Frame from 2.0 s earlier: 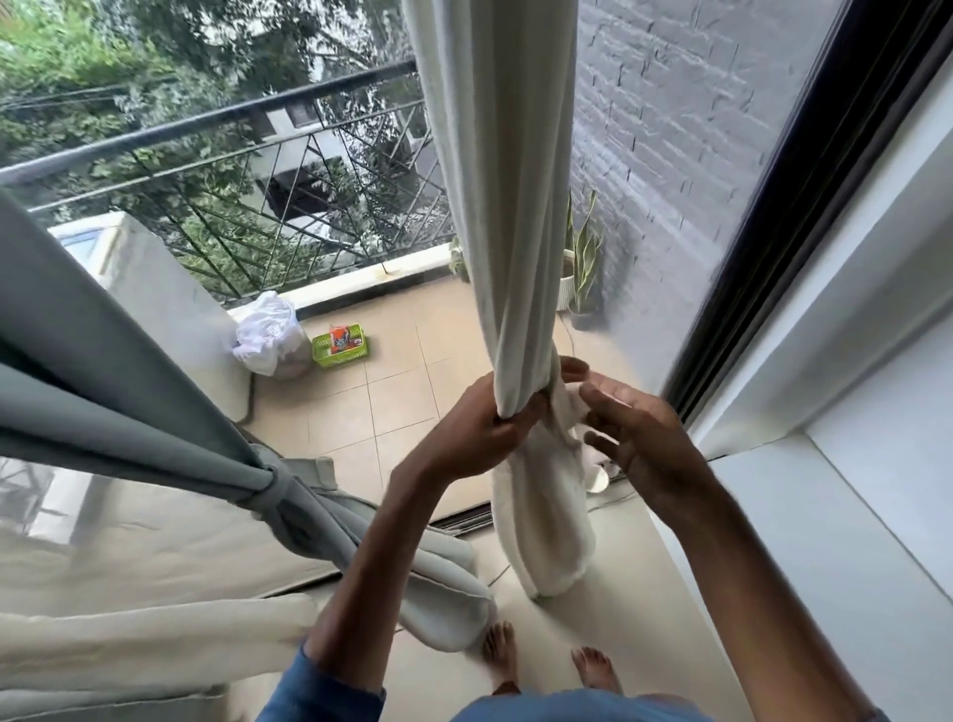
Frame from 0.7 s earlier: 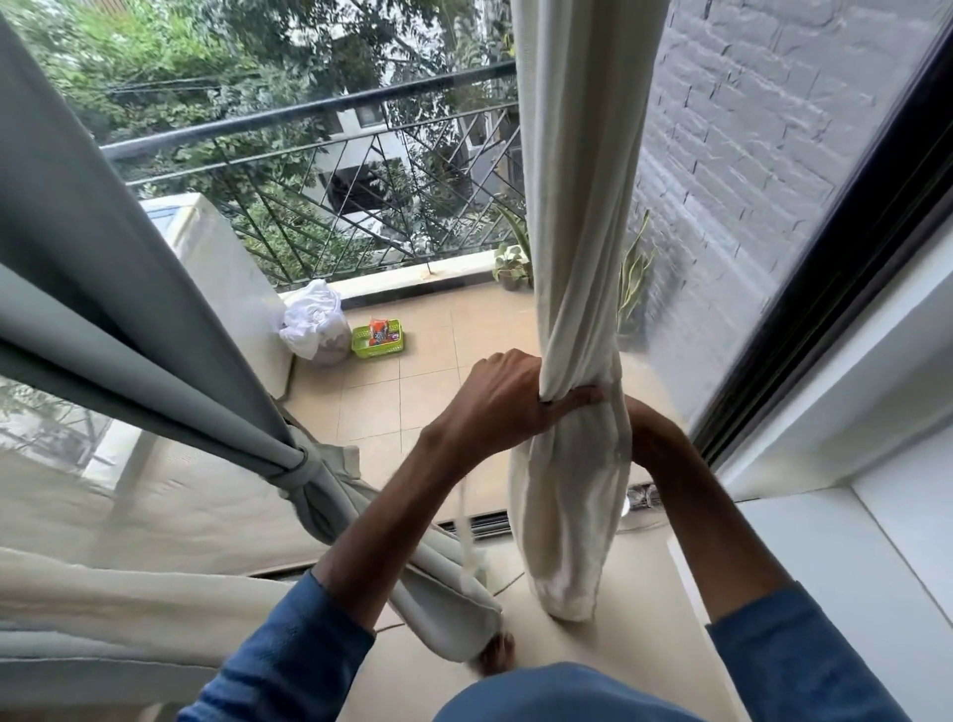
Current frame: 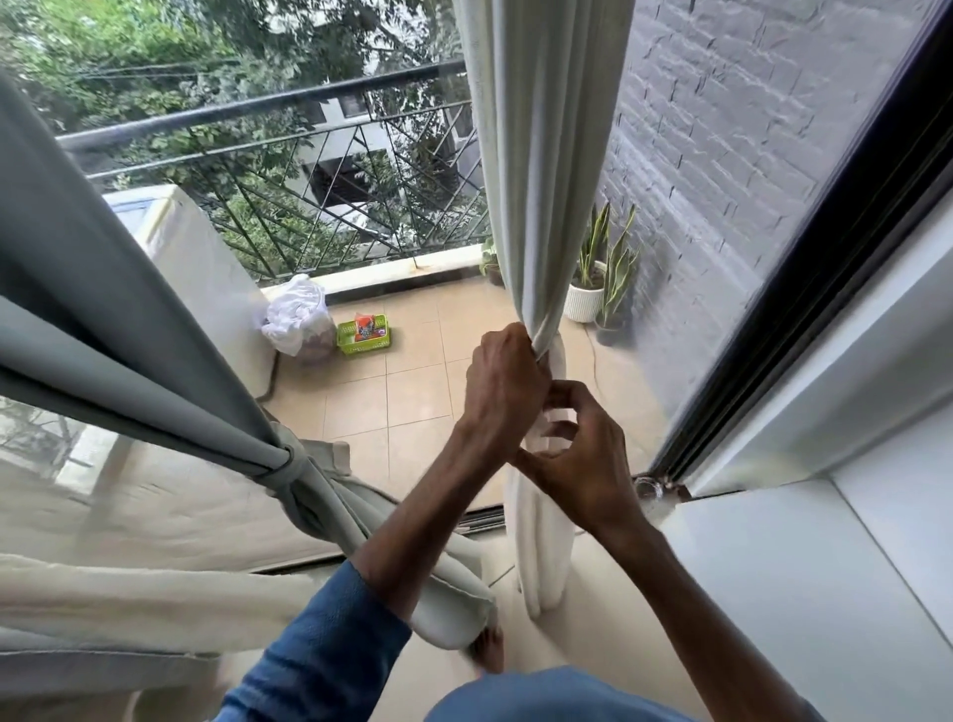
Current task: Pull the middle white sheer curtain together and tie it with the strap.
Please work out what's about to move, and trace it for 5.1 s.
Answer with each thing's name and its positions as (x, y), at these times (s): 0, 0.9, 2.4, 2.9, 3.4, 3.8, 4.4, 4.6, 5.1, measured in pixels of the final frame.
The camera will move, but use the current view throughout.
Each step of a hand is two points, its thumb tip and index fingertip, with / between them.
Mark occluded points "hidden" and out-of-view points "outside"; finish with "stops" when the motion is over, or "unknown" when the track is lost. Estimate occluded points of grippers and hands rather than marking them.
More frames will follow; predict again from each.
white sheer curtain: (539, 290) (513, 321) (491, 324) (503, 321) (524, 321) (525, 318) (500, 309) (505, 308) (510, 310)
white fabric strap: (548, 424) (556, 413) (514, 429) (547, 428) (524, 418) (500, 426) (527, 430) (530, 421) (527, 405)
left hand: (538, 337)/(524, 352) (554, 371)/(547, 395) (525, 383)/(518, 377) (527, 391)/(531, 377) (531, 401)/(538, 378) (537, 390)/(507, 402) (513, 371)/(503, 380) (517, 375)/(506, 393) (530, 375)/(506, 384)
right hand: (499, 441)/(536, 393) (572, 397)/(562, 396) (531, 432)/(523, 422) (585, 431)/(578, 419) (523, 401)/(535, 401) (533, 411)/(528, 400) (518, 455)/(541, 427) (547, 431)/(543, 409) (540, 406)/(541, 398)

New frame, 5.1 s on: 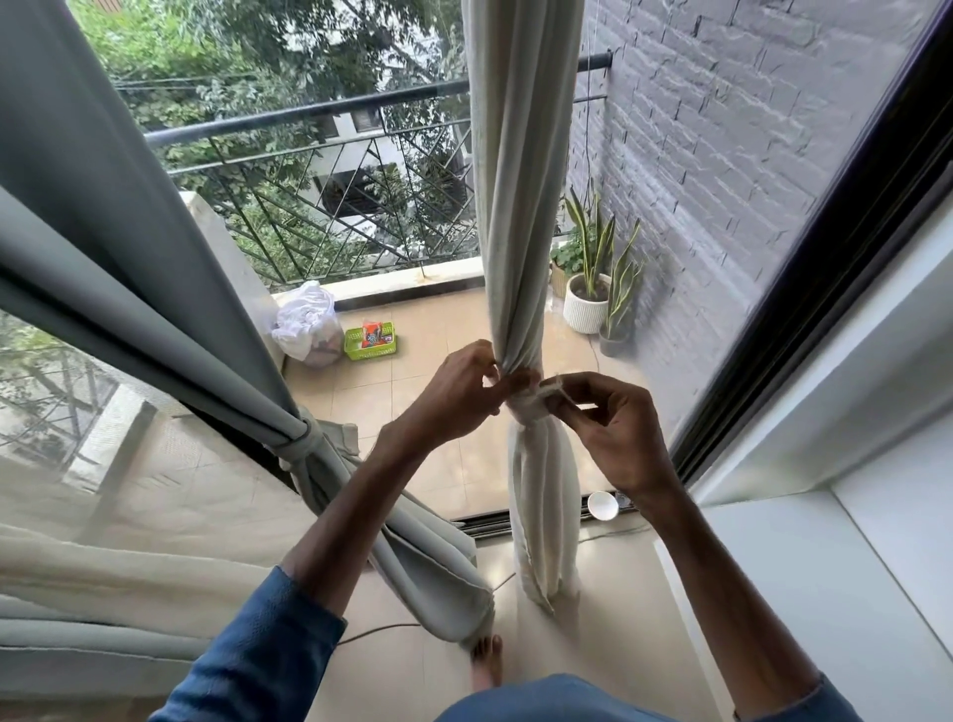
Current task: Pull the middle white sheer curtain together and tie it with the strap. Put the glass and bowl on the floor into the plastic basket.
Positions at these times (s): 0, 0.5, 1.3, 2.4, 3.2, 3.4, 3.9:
white sheer curtain: (517, 316) (529, 314) (542, 333) (491, 503) stops
left hand: (536, 368)/(513, 379) (545, 366)/(524, 392) (543, 386)/(526, 411) (610, 549)/(599, 550) (645, 496)/(633, 495) (642, 497)/(633, 503) (625, 504)/(617, 504)
right hand: (546, 397)/(547, 389) (561, 391)/(558, 381) (545, 397)/(561, 387) (647, 476)/(631, 480) (681, 499)/(679, 499) (666, 504)/(665, 502) (633, 526)/(629, 524)

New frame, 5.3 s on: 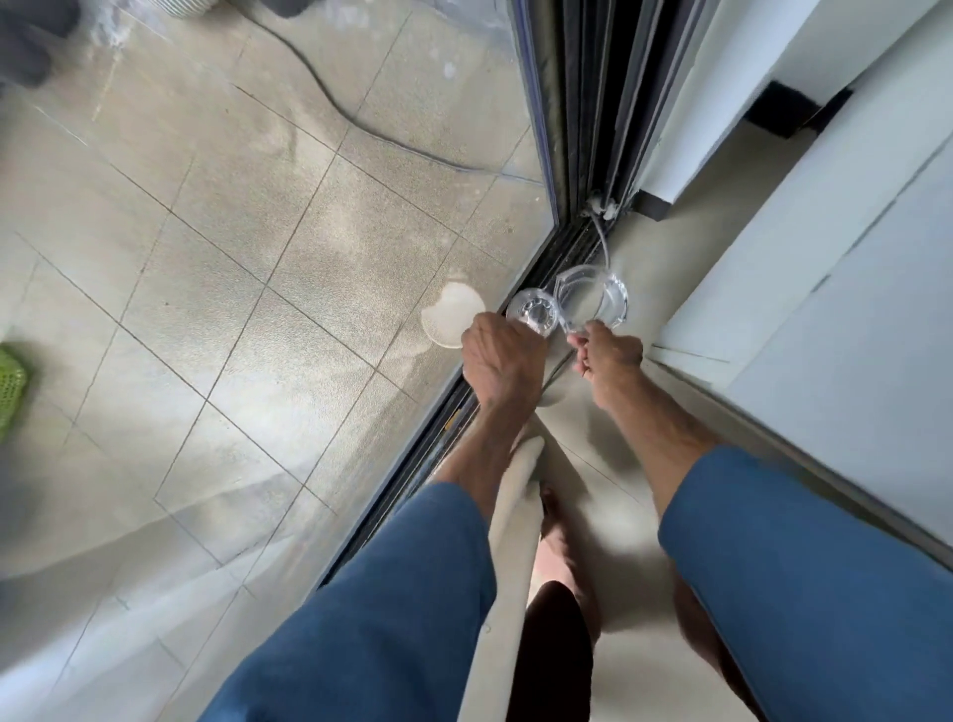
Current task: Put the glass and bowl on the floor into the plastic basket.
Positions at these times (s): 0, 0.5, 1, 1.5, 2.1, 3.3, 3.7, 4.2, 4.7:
small clear glass: (532, 313) outside hidden hidden hidden outside outside stops
shallow clear glass bowl: (591, 299) outside hidden hidden hidden outside stops
left hand: (504, 329)/(517, 345) outside unknown
right hand: (585, 330)/(579, 339) outside unknown

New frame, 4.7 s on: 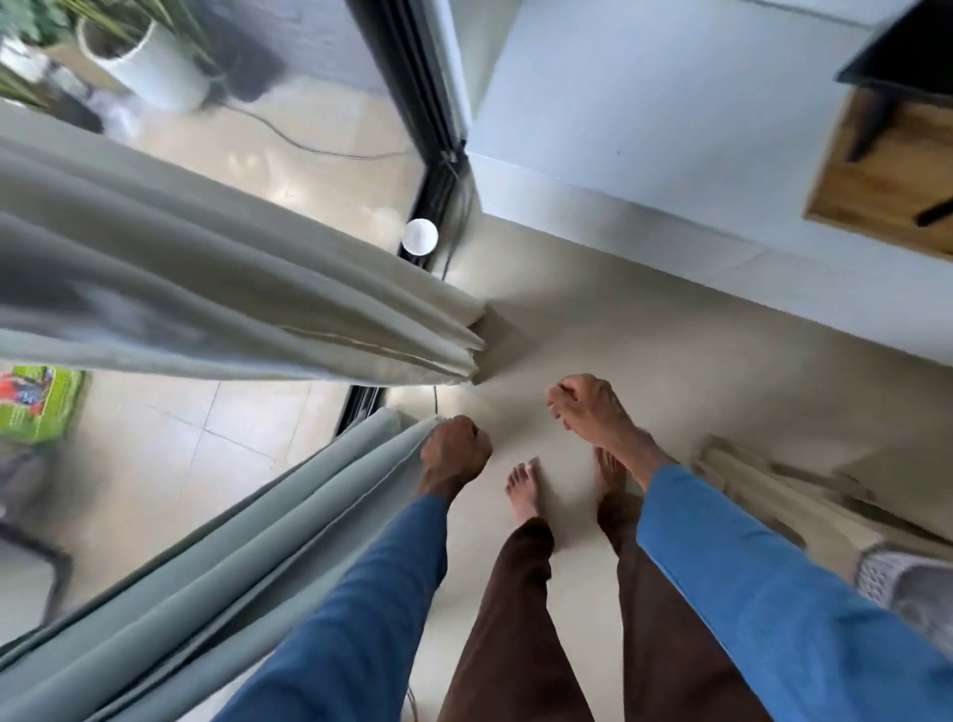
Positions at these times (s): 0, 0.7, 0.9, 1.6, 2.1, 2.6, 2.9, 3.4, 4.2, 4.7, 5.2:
small white bowl: (420, 237) (420, 237) (420, 237) (420, 237) (423, 242) (467, 238) (497, 202) (658, 416) outside (952, 711) (935, 700)
left hand: (482, 430)/(474, 447) (456, 226)/(462, 234) (431, 233)/(432, 244) (417, 272)/(413, 275) (417, 289)/(415, 291) (442, 285)/(438, 296) (457, 291)/(462, 301) (508, 449)/(513, 457) outside (934, 705)/(904, 677) (905, 703)/(876, 675)
right hand: (551, 392)/(557, 412) (505, 252)/(509, 262) (483, 229)/(480, 237) (435, 245)/(439, 254) (439, 249)/(443, 254) (486, 254)/(481, 268) (515, 232)/(504, 258) (658, 466)/(629, 490) outside outside (911, 720)/(893, 718)

